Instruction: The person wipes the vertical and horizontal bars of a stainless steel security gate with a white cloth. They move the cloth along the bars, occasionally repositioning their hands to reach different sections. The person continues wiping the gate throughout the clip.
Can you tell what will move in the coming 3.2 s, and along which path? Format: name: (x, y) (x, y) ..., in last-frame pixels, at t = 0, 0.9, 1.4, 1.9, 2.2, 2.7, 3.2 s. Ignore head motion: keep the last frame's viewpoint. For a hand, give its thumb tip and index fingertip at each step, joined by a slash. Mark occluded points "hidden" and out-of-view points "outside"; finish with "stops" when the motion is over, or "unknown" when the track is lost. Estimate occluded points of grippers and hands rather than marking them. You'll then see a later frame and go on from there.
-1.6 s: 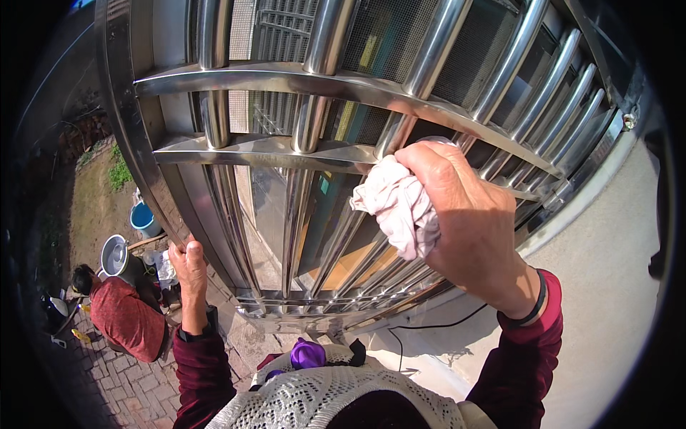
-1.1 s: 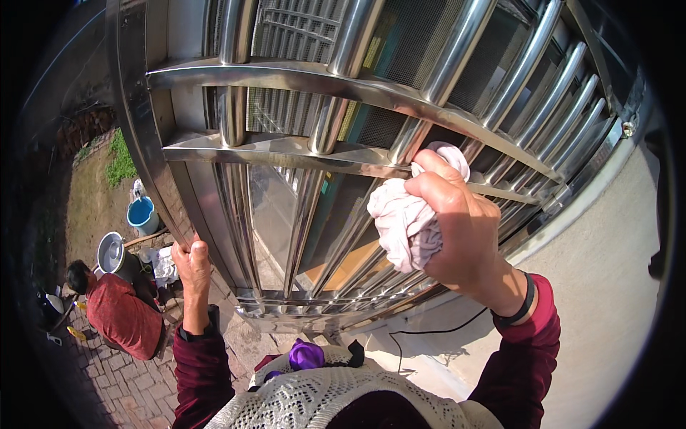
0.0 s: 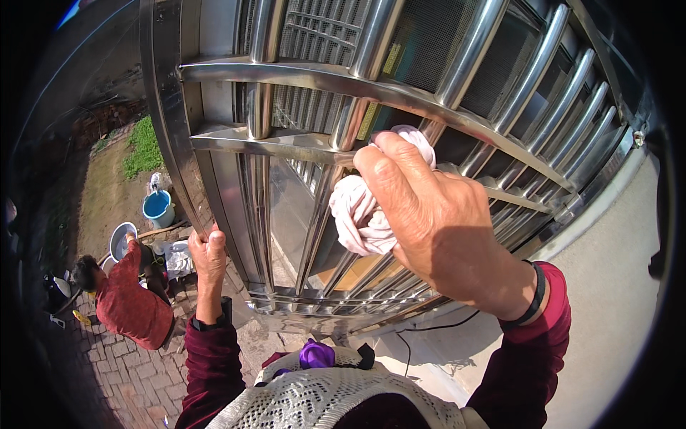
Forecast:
white cloth: (362, 212) (292, 204) (299, 207) (211, 220) (234, 214) (232, 200) (224, 188)
stainless steel security gate: (391, 118) (427, 131) (430, 137) (408, 160) (415, 158) (425, 146) (444, 150)
left hand: (216, 231)/(214, 230) (227, 230)/(227, 233) (228, 229)/(225, 238) (230, 229)/(228, 226) (235, 228)/(231, 228) stops
right hand: (397, 205)/(376, 164) (339, 182)/(309, 133) (338, 186)/(302, 136) (227, 183)/(222, 150) (270, 184)/(246, 134) (264, 167)/(220, 126) (263, 153)/(238, 125)

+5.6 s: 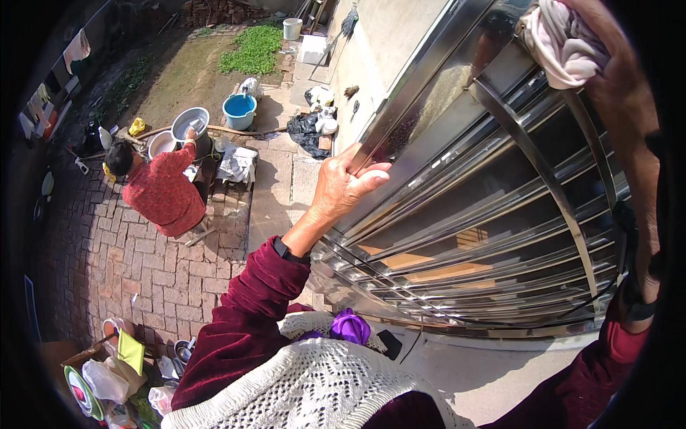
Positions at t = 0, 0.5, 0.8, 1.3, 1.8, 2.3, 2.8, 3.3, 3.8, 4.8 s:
white cloth: hidden outside (530, 55) (559, 6) hidden (534, 57) hidden (630, 73) (626, 78) (606, 77)
stainless steel security gate: (525, 161) (535, 194) (532, 193) (534, 192) (531, 192) (523, 182) (528, 193) stops
left hand: (391, 176)/(375, 154) (381, 176)/(362, 171) (383, 173)/(361, 172) (381, 173)/(359, 173) (379, 171)/(359, 174) (378, 172)/(364, 167) (372, 168)/(358, 163) (371, 168)/(357, 167) (373, 172)/(358, 166) (372, 167)/(344, 182)

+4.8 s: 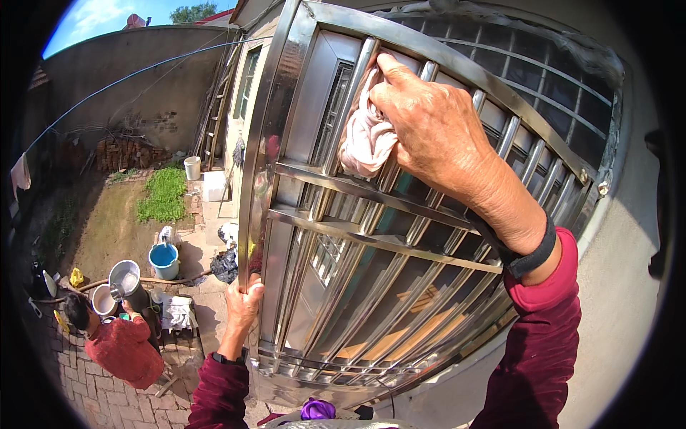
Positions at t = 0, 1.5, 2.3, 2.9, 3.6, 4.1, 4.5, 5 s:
white cloth: (367, 134) (421, 116) (428, 114) (426, 116) (415, 181) (494, 148) (470, 157) (441, 129)
left hand: (260, 283)/(251, 301) (252, 283)/(247, 289) (252, 285)/(247, 292) (255, 286)/(254, 289) (255, 286)/(254, 293) (253, 284)/(248, 290) (251, 285)/(247, 287) (258, 286)/(254, 295)
right hand: (388, 127)/(385, 102) (443, 108)/(447, 97) (448, 112)/(444, 76) (444, 128)/(445, 88) (430, 172)/(431, 141) (497, 145)/(509, 118) (483, 151)/(487, 126) (458, 111)/(457, 91)

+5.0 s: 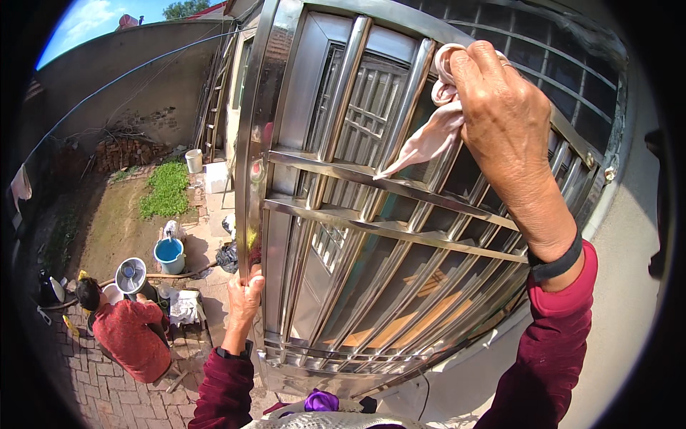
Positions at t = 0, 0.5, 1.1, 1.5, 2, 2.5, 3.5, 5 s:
white cloth: (442, 109) (345, 103) (298, 179) (315, 84) (312, 186) (381, 325) (390, 349) (367, 338)
stainless steel security gate: (402, 234) (407, 227) (396, 223) (411, 227) (398, 226) (397, 237) (415, 241) (415, 241)
left hand: (261, 276)/(257, 286) (271, 275)/(258, 287) (275, 277)/(265, 276) (275, 277)/(267, 269) (271, 275)/(261, 283) (249, 276)/(249, 280) (289, 315)/(273, 304) (360, 340)/(352, 321)
right hand: (459, 90)/(458, 70) (360, 49)/(329, 18) (320, 134)/(312, 112) (346, 40)/(342, 18) (317, 160)/(309, 131) (384, 329)/(385, 313) (390, 348)/(389, 336) (399, 350)/(377, 329)

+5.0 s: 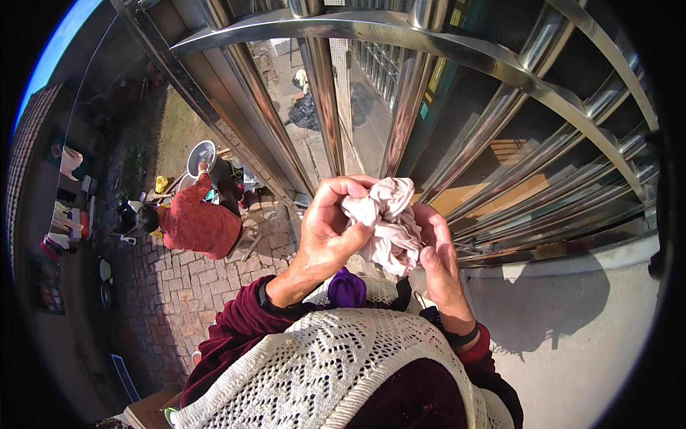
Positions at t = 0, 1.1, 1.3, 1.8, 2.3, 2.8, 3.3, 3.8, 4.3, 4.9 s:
white cloth: (388, 223) (420, 230) (408, 231) (289, 162) (241, 136) hidden hidden outside hidden outside
stainless steel security gate: (461, 75) (411, 46) (434, 43) (461, 40) (461, 25) (468, 39) (473, 51) (460, 49) (476, 59) (465, 66)
left hand: (374, 226)/(367, 195) (222, 132)/(263, 134) (239, 140)/(282, 131) (252, 148)/(292, 150) (248, 152)/(286, 153) (258, 149)/(296, 143) (260, 149)/(295, 144) (261, 151)/(294, 155) (259, 150)/(292, 156) (255, 151)/(278, 172)
right hand: (426, 253)/(416, 207) (412, 256)/(434, 206) (419, 254)/(392, 206) unknown

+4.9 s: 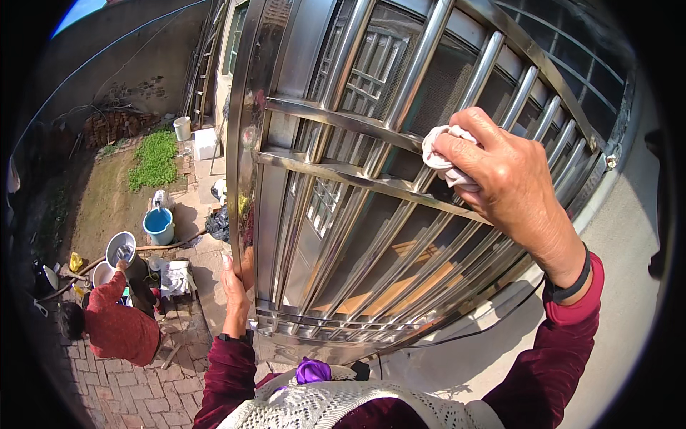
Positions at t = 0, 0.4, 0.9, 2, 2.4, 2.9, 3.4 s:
white cloth: (447, 156) (354, 191) (346, 186) (335, 214) (373, 213) (415, 203) (529, 234)
stainless steel security gate: (402, 193) (400, 235) (407, 220) (405, 220) (405, 201) (399, 214) (389, 204)
left hand: (222, 255)/(241, 277) (225, 257)/(247, 254) (229, 257)/(249, 258) (228, 259)/(248, 260) (226, 262)/(244, 279) (210, 261)/(227, 280) (204, 262)/(221, 279)
right hand: (458, 177)/(441, 143) (382, 207)/(361, 167) (357, 197)/(337, 162) (363, 221)/(344, 193) (376, 224)/(364, 196) (423, 211)/(422, 190) (526, 241)/(535, 222)

